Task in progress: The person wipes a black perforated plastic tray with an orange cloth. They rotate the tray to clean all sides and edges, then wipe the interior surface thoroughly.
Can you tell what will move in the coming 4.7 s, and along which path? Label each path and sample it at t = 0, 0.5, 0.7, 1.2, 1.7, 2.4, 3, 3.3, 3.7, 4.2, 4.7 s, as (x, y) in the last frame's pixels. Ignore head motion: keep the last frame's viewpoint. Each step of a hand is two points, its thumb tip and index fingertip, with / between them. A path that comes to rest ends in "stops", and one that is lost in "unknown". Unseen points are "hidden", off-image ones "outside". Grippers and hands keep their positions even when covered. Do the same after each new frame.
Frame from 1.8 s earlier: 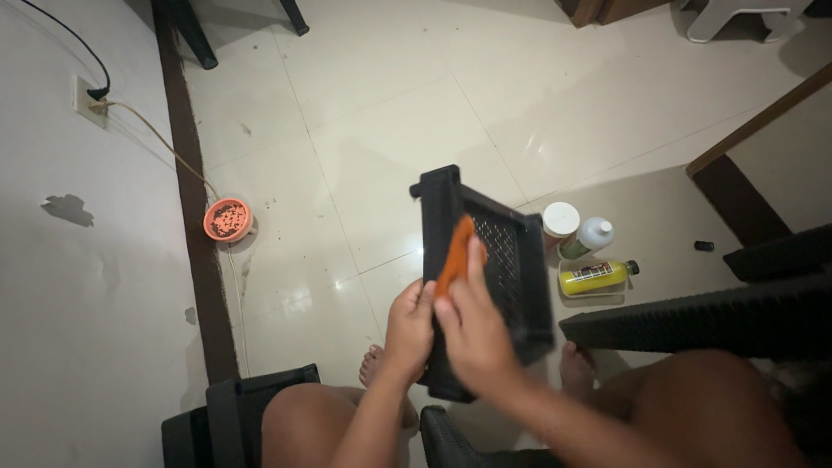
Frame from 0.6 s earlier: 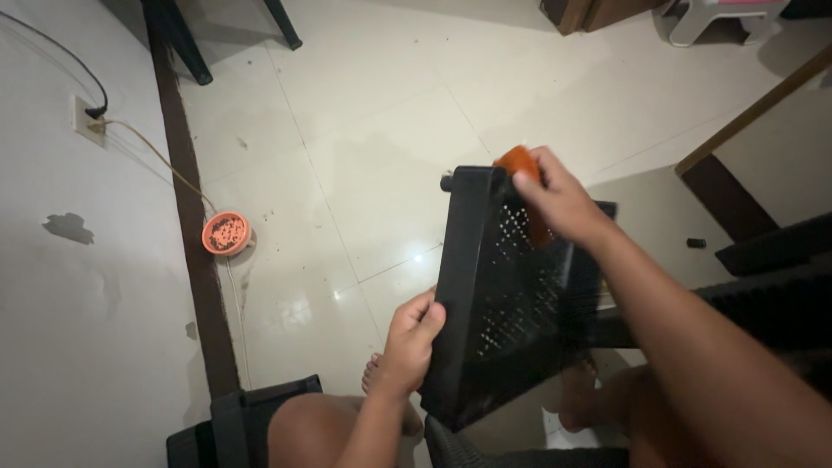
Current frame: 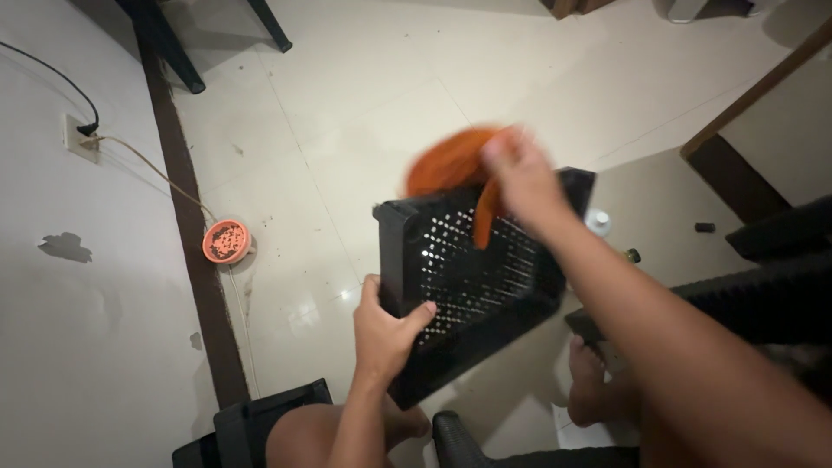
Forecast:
black perforated plastic tray: (478, 276) (485, 268) (488, 255) (498, 257) (483, 261) (441, 245) (427, 234) (424, 242) (437, 245) (436, 249) (446, 256)
orange cloth: (458, 165) (448, 183) (434, 176) (452, 195) (563, 124) (633, 239) (486, 345) (483, 344) (559, 246) (535, 303) (621, 254)
left hand: (430, 304)/(402, 287) (419, 301)/(397, 281) (409, 300)/(388, 271) (407, 301)/(391, 272) (421, 310)/(397, 274) (389, 291)/(363, 272) (368, 292)/(352, 279) (360, 294)/(349, 282) (363, 299)/(354, 280) (357, 297)/(355, 278) (347, 296)/(351, 265)
right hand: (489, 150)/(487, 147) (405, 228)/(397, 211) (378, 217)/(354, 188) (420, 194)/(395, 171) (564, 145)/(556, 104) (650, 186)/(591, 191) (490, 361)/(479, 336) (483, 365)/(473, 354) (560, 249)/(560, 243) (532, 289)/(528, 279) (622, 222)/(618, 220)

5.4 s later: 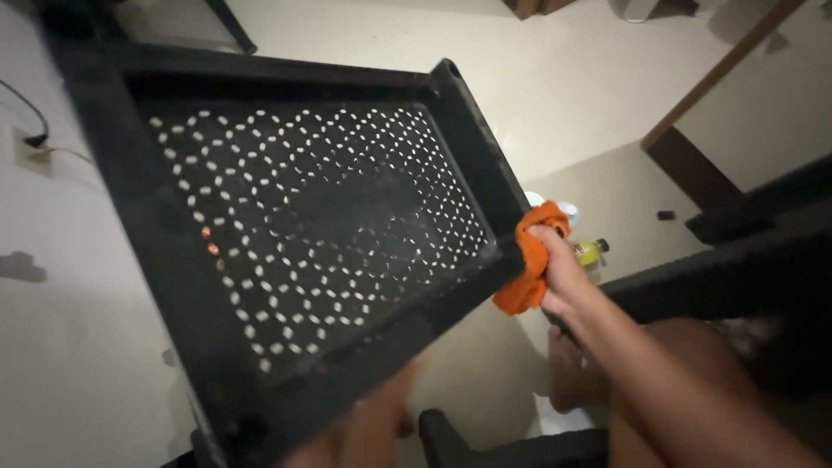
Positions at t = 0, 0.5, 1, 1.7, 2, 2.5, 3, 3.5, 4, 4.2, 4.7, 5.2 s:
black perforated plastic tray: (312, 227) (302, 235) (305, 225) (319, 236) (351, 252) (349, 246) (366, 223) (335, 217) (347, 214) (366, 201) (369, 224) (379, 243)
orange cloth: (530, 257) (463, 310) (541, 259) (431, 325) (508, 239) (460, 302) (559, 254) (567, 232) (502, 260) (421, 354) (451, 314) (453, 315)
left hand: (427, 336)/(416, 298) (396, 295)/(359, 291) (381, 296)/(348, 285) (371, 310)/(347, 290) (390, 335)/(370, 312) (370, 327)/(357, 303) (370, 328)/(361, 299) (371, 320)/(346, 287) (377, 309)/(356, 290) (388, 307)/(370, 291) (387, 322)/(374, 299) (372, 318)/(368, 299)
right hand: (529, 229)/(512, 231) (460, 286)/(450, 287) (562, 209)/(507, 228) (435, 328)/(424, 316) (506, 234)/(507, 227) (462, 301)/(461, 290) (580, 200)/(569, 201) (584, 192)/(549, 204) (518, 230)/(478, 247) (418, 347)/(411, 329) (454, 309)/(456, 305) (448, 312)/(452, 310)

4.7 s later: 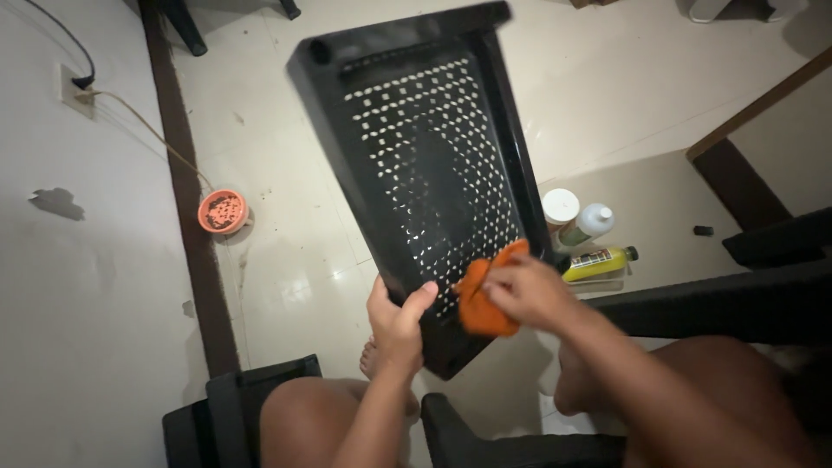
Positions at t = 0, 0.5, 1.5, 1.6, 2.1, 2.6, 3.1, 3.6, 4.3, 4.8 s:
black perforated plastic tray: (426, 186) (430, 208) (436, 218) (436, 218) (445, 216) (430, 209) (430, 198) (468, 208) (509, 230) (494, 225)
orange cloth: (486, 292) (489, 293) (466, 320) (466, 321) (468, 326) (551, 232) (628, 213) (465, 317) (458, 196) (486, 297)
left hand: (429, 287)/(416, 262) (414, 280)/(409, 262) (426, 278)/(419, 265) (426, 277)/(420, 264) (427, 275)/(422, 263) (403, 269)/(408, 258) (399, 271)/(407, 249) (426, 286)/(429, 266) (462, 308)/(457, 269) (442, 291)/(441, 262)
right hand: (491, 287)/(491, 285) (486, 289)/(487, 289) (459, 316)/(468, 322) (456, 320)/(463, 324) (458, 332)/(463, 334) (575, 226)/(559, 221) (688, 192)/(595, 170) (467, 331)/(444, 324) (449, 206)/(439, 174) (459, 320)/(452, 304)

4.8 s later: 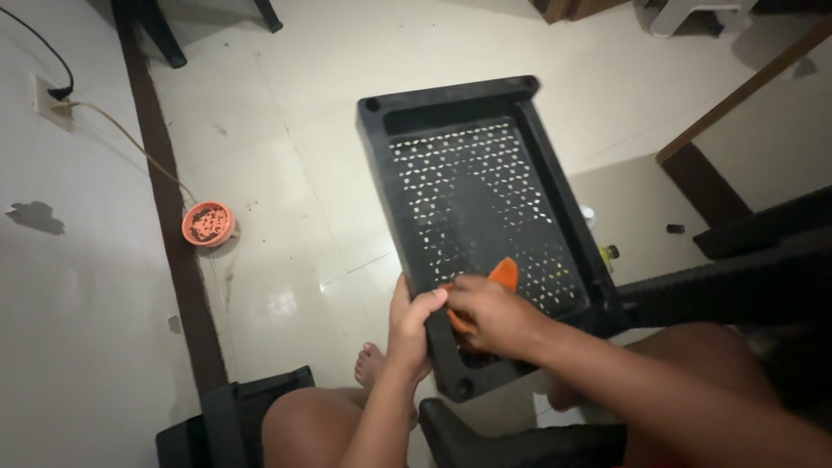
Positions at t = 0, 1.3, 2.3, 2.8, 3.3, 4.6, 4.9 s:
black perforated plastic tray: (484, 227) (484, 222) (484, 215) (463, 217) (451, 189) (519, 245) (532, 248)
orange cloth: (478, 296) (484, 209) (521, 208) (518, 281) (514, 188) (513, 134) (475, 169)
left hand: (436, 292)/(434, 265) (441, 307)/(439, 265) (458, 301)/(451, 260) (444, 297)/(437, 258) (466, 312)/(446, 260) (479, 325)/(471, 268) (482, 321)/(477, 274)
right hand: (453, 320)/(446, 305) (497, 221)/(494, 208) (528, 220)/(532, 191) (525, 293)/(528, 255) (528, 191)/(526, 174) (497, 153)/(492, 127) (471, 195)/(451, 163)

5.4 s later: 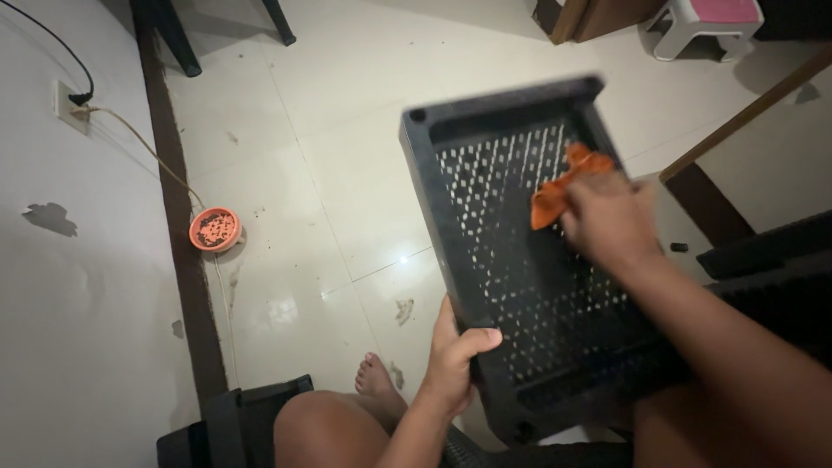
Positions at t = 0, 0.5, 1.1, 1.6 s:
black perforated plastic tray: (539, 254) (540, 265) (513, 276) (496, 270)
orange cloth: (566, 186) (551, 184) (502, 175) (477, 177)
left hand: (491, 336)/(487, 284) (419, 285)/(435, 268) (457, 292)/(427, 256) (453, 290)/(422, 254)
right hand: (569, 216)/(573, 193) (560, 195)/(556, 173) (517, 170)/(515, 157) (483, 195)/(489, 163)

